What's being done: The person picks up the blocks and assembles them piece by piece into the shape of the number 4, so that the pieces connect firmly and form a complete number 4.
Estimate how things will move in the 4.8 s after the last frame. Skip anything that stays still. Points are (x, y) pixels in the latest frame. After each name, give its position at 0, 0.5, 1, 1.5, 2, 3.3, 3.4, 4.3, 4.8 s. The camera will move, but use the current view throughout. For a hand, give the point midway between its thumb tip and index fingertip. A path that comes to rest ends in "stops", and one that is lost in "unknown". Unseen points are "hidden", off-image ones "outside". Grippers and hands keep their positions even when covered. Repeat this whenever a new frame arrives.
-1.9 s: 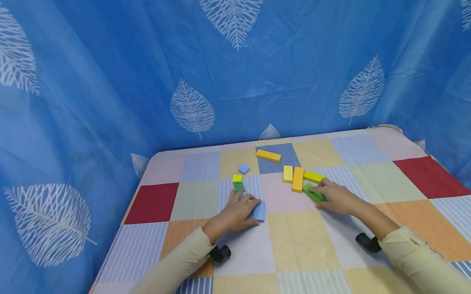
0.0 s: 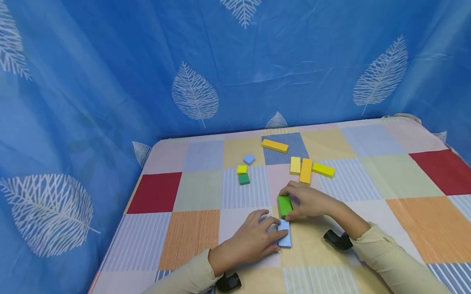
small light blue square block: (249, 159) (249, 159) (249, 159) (249, 159) (249, 159) (249, 159) (249, 159) (256, 166) (267, 177)
left hand: (287, 242) (287, 242) (288, 239) (289, 240) (289, 232) stops
right hand: (285, 210) (280, 209) (282, 207) (281, 207) (283, 204) (260, 161) (256, 158) (256, 168) (267, 179)

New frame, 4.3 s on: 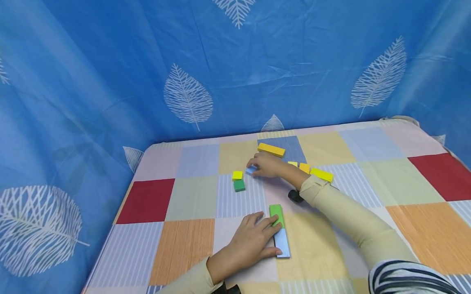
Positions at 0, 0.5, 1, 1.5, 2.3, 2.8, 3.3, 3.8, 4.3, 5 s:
small light blue square block: (252, 171) (262, 182) (271, 196) (274, 199) stops
bright yellow rectangular block: (322, 175) (322, 175) (322, 175) (322, 175) (322, 175) (322, 175) (320, 173) (321, 174) (300, 187) (291, 199)
right hand: (251, 173) (263, 184) (272, 198) (275, 201) (277, 194) (278, 194) (314, 173) (320, 175) (300, 189) (291, 201)

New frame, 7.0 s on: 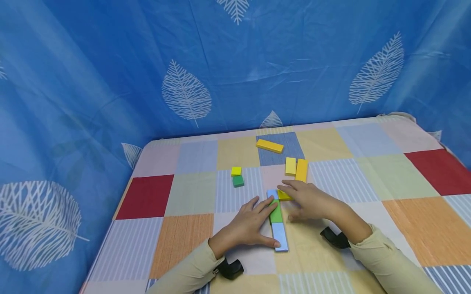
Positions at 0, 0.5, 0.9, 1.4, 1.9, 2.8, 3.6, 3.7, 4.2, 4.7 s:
long orange block: (302, 171) (302, 171) (302, 171) (302, 171) (302, 171) (302, 171) (311, 174) (311, 174) (305, 174) (287, 173)
right hand: (284, 202) (282, 218) (281, 219) unknown

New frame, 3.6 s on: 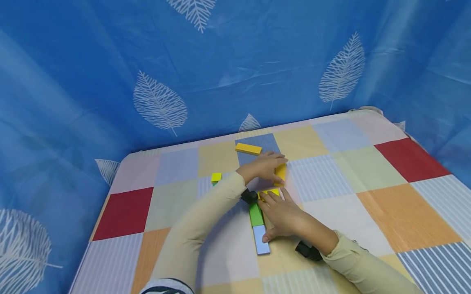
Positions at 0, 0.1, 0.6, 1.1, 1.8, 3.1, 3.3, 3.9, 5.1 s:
long orange block: (280, 173) (280, 173) (275, 173) (258, 174) (249, 178) stops
left hand: (289, 172) (288, 173) (282, 173) (265, 173) (255, 176) (254, 177) (254, 177) (250, 176) (255, 174)

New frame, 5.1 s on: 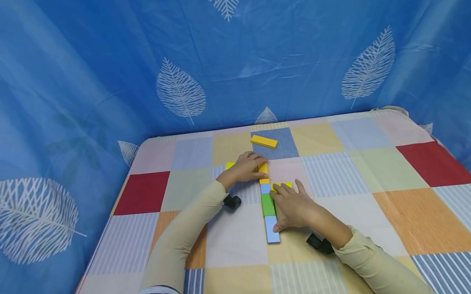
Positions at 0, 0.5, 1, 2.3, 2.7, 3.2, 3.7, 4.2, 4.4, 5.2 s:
pale yellow rectangular block: hidden hidden (254, 167) (249, 188) stops
small dark green square block: hidden hidden hidden hidden hidden hidden (231, 177) (231, 184) (231, 189) (233, 190)
left hand: (271, 168) (271, 168) (265, 166) (248, 189) (250, 191) (248, 183) (237, 179) (236, 186) (237, 190) (239, 190)

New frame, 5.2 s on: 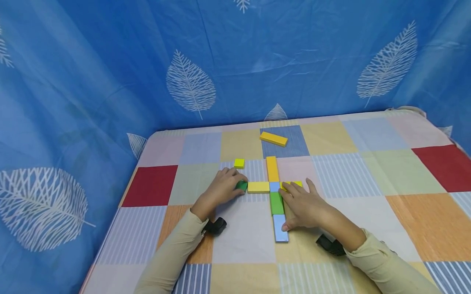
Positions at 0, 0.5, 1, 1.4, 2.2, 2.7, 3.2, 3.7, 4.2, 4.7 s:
long orange block: (274, 138) (274, 138) (274, 138) (274, 138) (278, 140) (266, 150) (259, 170) (248, 169) stops
small yellow square block: (239, 163) (239, 163) (239, 163) (239, 163) (239, 163) (239, 163) (237, 160) (234, 156) stops
left hand: (248, 188) (248, 188) (251, 175) (271, 143) (279, 142) (267, 149) (261, 170) (251, 169) (251, 168) (253, 173)

